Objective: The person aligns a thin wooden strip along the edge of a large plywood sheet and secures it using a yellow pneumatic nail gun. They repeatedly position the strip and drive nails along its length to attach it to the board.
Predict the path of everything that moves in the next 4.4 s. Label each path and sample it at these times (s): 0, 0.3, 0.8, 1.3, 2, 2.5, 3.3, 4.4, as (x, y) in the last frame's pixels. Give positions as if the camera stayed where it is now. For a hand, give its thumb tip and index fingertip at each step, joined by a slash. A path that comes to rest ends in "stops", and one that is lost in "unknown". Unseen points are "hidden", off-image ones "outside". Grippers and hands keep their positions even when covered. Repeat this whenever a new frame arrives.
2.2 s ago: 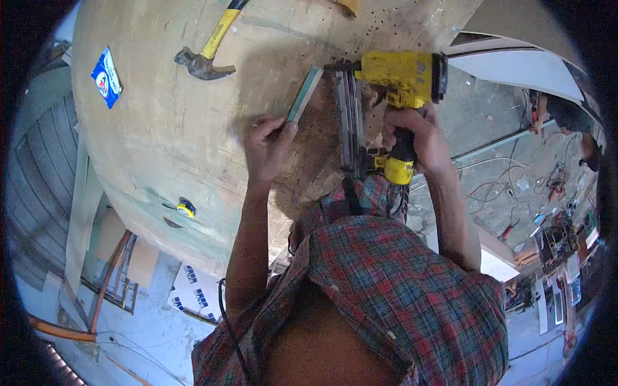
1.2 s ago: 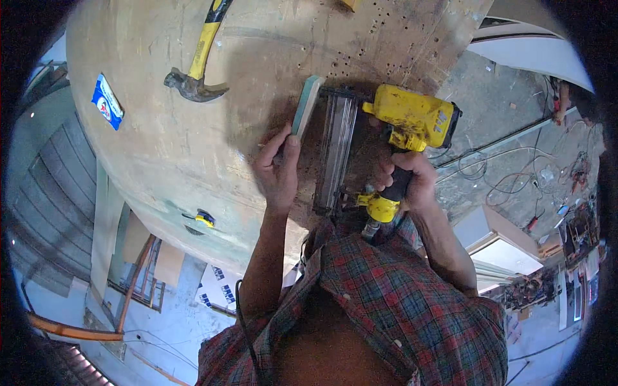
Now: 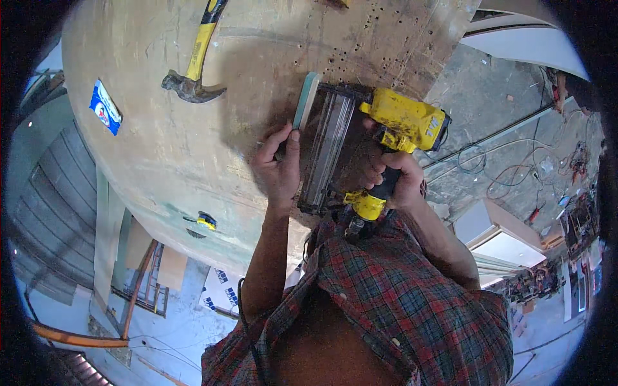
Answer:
left hand: (293, 134)/(288, 122) (293, 135)/(290, 125) (292, 134)/(289, 123) (294, 135)/(289, 125) (293, 134)/(286, 122) (299, 126)/(287, 113) (297, 125)/(288, 111) (304, 123)/(292, 116)

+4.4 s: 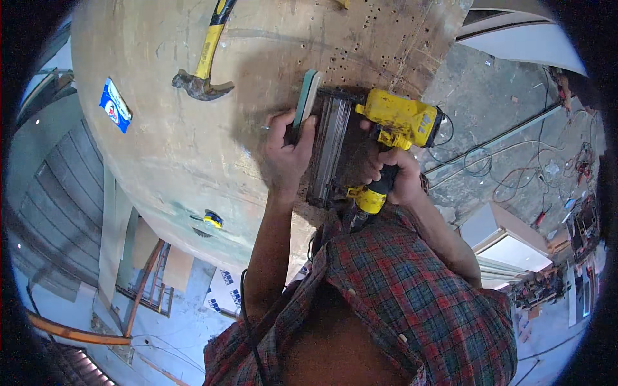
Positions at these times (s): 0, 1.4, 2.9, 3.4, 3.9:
yellow pneumatic nail gun: (391, 124) (380, 141) hidden hidden hidden
long thin green-edged wooden strip: (306, 99) (305, 102) (275, 225) (273, 230) (273, 236)
left hand: (310, 121)/(298, 114) (306, 127)/(295, 126) (295, 186)/(284, 183) (291, 190)/(284, 187) (283, 206)/(279, 202)
right hand: (383, 158)/(362, 128) (367, 175)/(352, 150) unknown

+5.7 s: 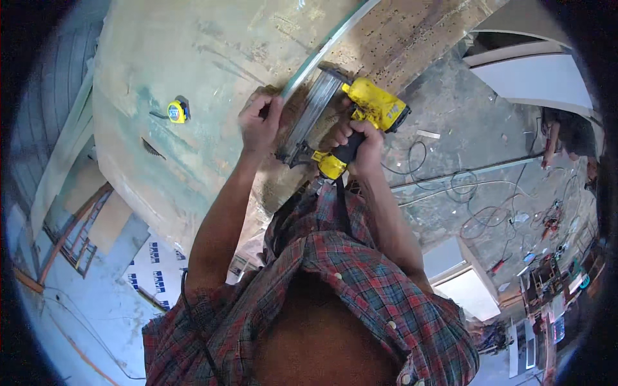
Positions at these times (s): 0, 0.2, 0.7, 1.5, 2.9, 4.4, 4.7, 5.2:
yellow pneumatic nail gun: (365, 106) (363, 106) (361, 107) (358, 110) (396, 134) (291, 179) stops
long thin green-edged wooden strip: (300, 74) (301, 70) (306, 67) (302, 69) (297, 74) (247, 156) stops
left hand: (281, 97)/(277, 100) (280, 96)/(275, 103) (280, 98)/(275, 104) (277, 100)/(269, 107) (273, 93)/(273, 100) (235, 177)/(234, 171) stops
right hand: (354, 122)/(344, 107) (350, 123)/(340, 105) (346, 125)/(338, 106) (345, 126)/(336, 110) (381, 145)/(380, 148) (285, 187)/(284, 186) (282, 192)/(281, 193) (282, 191)/(277, 184)

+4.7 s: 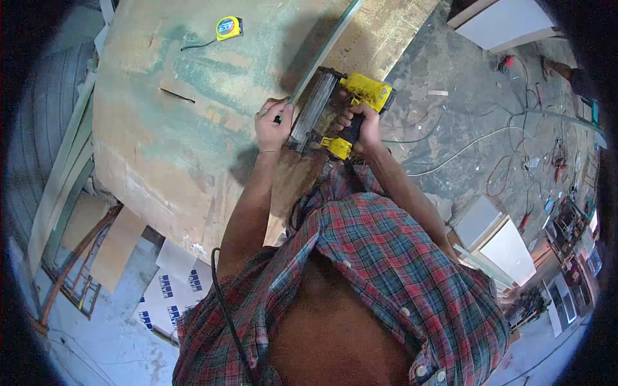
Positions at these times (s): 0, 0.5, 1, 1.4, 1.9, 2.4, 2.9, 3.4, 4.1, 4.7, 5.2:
yellow pneumatic nail gun: (359, 96) (357, 94) (363, 82) (364, 79) (377, 57) (383, 49) (384, 49) (381, 109) (311, 167) (309, 163) (314, 157)
long thin green-edged wooden strip: (304, 83) (302, 82) (299, 85) (297, 85) (298, 85) (298, 87) (298, 87) (279, 121) (262, 155) (263, 152) (265, 145)
left hand: (290, 106)/(287, 102) (289, 108)/(287, 103) (287, 109)/(285, 108) (285, 109)/(284, 106) (284, 109)/(284, 111) (285, 110)/(283, 109) (286, 110)/(284, 110) (269, 148)/(266, 140) (257, 175)/(251, 167) stops
right hand: (354, 107)/(351, 109) (352, 107)/(344, 102) (355, 93)/(346, 86) (358, 92)/(354, 94) (370, 68)/(367, 70) (377, 59)/(368, 49) (377, 58)/(368, 53) (377, 117)/(374, 121) (306, 177)/(298, 166) (304, 174)/(294, 161) (306, 168)/(300, 160)

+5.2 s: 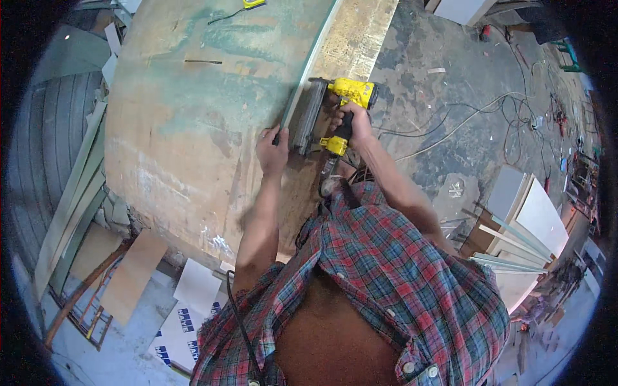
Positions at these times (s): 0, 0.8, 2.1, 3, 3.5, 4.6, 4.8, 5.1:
yellow pneumatic nail gun: (348, 96) (353, 70) (442, 140) (424, 85) (379, 64) (391, 50) (388, 46) (387, 48)
long thin green-edged wooden strip: (295, 98) (293, 97) (310, 74) (326, 75) (324, 72) stops
left hand: (285, 129)/(278, 126) (282, 133)/(276, 127) (277, 185)/(268, 178) (329, 84)/(320, 82) (324, 88)/(316, 83) stops
right hand: (341, 108)/(334, 103) (347, 79)/(343, 77) (438, 142)/(433, 131) (422, 95)/(414, 90) (378, 73)/(377, 77) (387, 59)/(386, 63) (386, 56)/(385, 59) (384, 59)/(381, 61)

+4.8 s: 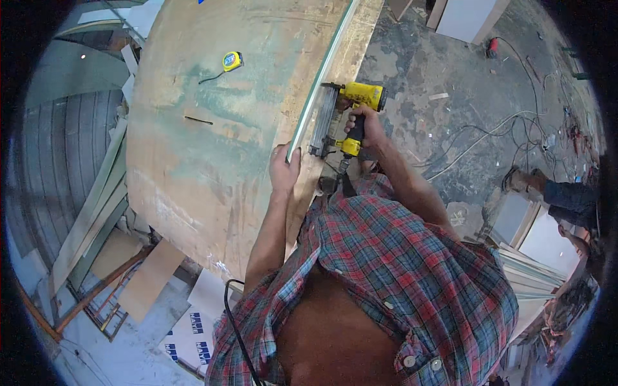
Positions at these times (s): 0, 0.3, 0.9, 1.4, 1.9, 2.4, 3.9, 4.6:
yellow pneumatic nail gun: (358, 98) (356, 102) (353, 109) (358, 101) (363, 103) (352, 148) (339, 175) (321, 203)
long thin green-edged wooden strip: (299, 130) (301, 129) (299, 130) (299, 129) (303, 124) (288, 172) (282, 180) (274, 213)
left hand: (298, 151)/(295, 145) (298, 151)/(294, 144) (296, 150)/(293, 145) (298, 152)/(294, 146) (297, 155)/(292, 148) (280, 209)/(273, 203) (277, 211)/(271, 203) (270, 242)/(263, 239)
right hand: (356, 110)/(355, 114) (353, 115)/(350, 116) (348, 121)/(348, 124) (351, 111)/(345, 112) (360, 115)/(353, 115) (351, 160)/(339, 153) (335, 185)/(332, 185) (321, 214)/(311, 204)

